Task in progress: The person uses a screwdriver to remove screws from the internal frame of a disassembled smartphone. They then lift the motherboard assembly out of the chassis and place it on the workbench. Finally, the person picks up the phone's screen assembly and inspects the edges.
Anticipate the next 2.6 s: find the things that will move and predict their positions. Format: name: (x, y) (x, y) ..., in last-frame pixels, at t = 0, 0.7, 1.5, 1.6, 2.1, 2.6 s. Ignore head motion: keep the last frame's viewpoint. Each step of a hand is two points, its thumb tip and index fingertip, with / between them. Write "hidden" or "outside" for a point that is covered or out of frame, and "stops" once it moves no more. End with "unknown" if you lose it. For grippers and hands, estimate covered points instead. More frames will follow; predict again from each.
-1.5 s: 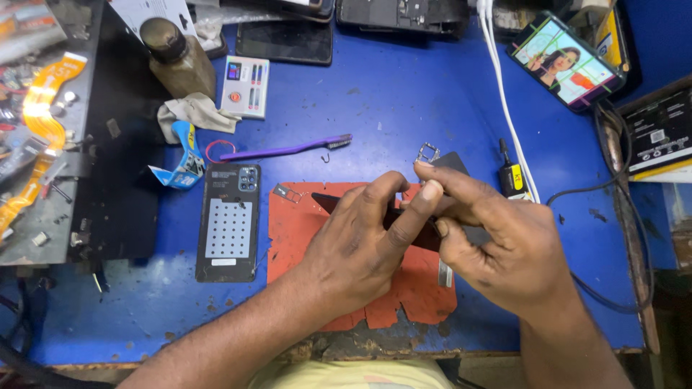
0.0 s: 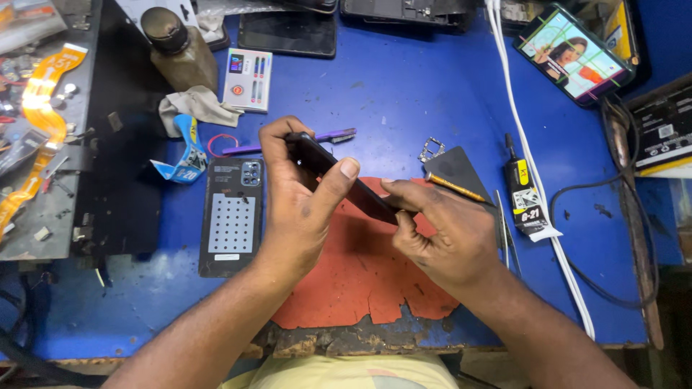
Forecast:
black smartphone assembly: (348, 184) (352, 183) (358, 189) (359, 190) (376, 204) (380, 212)
left hand: (349, 165)/(307, 136) (374, 180)/(331, 145) (376, 210)/(352, 158) (379, 212)/(354, 158) (406, 215)/(369, 171) (417, 233)/(386, 184)
right hand: (402, 208)/(391, 179) (398, 201)/(396, 175) (390, 198)/(394, 161) (387, 197)/(395, 161) (400, 202)/(394, 177) (397, 211)/(402, 194)

